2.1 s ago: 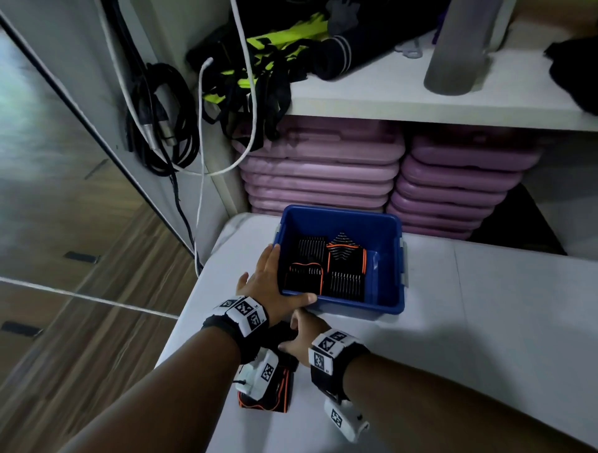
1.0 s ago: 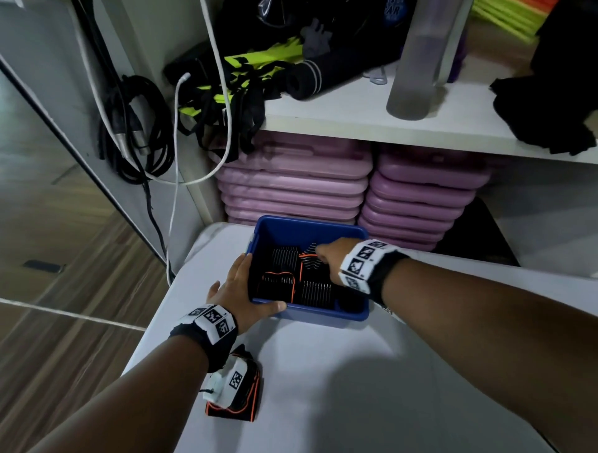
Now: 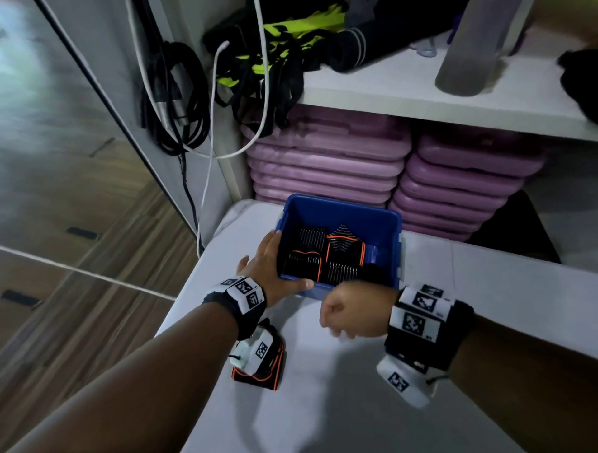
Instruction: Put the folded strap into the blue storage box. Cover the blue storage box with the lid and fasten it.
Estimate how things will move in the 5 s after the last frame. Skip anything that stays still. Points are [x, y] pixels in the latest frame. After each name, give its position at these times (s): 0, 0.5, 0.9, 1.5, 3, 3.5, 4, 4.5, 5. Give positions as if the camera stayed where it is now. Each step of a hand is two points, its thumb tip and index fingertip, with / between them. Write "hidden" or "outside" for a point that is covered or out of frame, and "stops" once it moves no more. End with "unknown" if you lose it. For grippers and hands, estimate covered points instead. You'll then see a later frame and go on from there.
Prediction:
folded black strap with orange edges: [263, 366] [257, 373] [245, 374] [381, 293] hidden hidden hidden hidden [388, 255]
blue storage box: [339, 248] [339, 248] [339, 248] [339, 248] [340, 253] [341, 252] [341, 252] [343, 252] [352, 259]
left hand: [311, 282]/[278, 229] [311, 283]/[279, 230] [310, 282]/[278, 230] [310, 282]/[279, 230] [313, 282]/[281, 228] [312, 282]/[281, 228] [312, 283]/[281, 228] [313, 282]/[281, 228] [324, 293]/[300, 236]
right hand: [327, 319]/[329, 332] [254, 384]/[274, 339] [248, 375]/[258, 343] [381, 300]/[387, 279] unknown

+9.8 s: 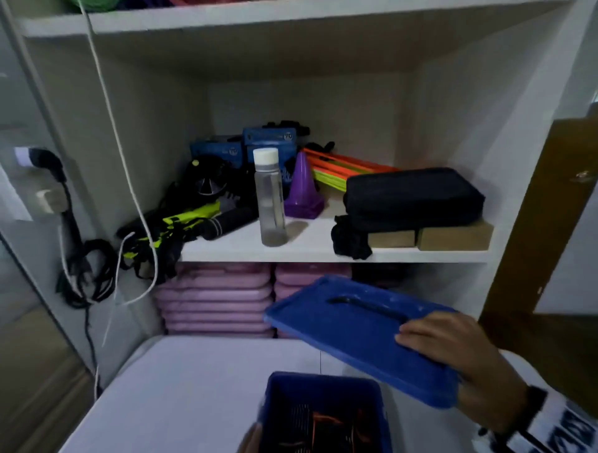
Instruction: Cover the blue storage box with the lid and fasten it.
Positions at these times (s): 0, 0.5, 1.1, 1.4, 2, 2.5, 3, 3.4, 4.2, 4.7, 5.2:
blue storage box: hidden outside outside outside stops

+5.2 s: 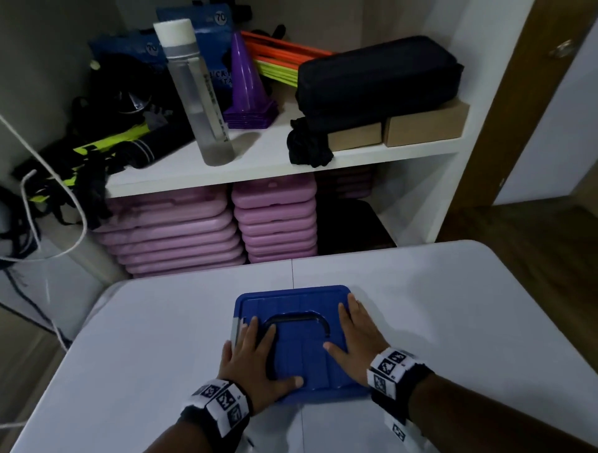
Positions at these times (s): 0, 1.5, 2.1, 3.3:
left hand: [302, 378]/[272, 321] [307, 380]/[275, 323] [306, 380]/[275, 323] [294, 376]/[257, 317]
right hand: [326, 344]/[343, 302] [357, 321]/[358, 328] [362, 327]/[356, 332] [333, 370]/[360, 315]

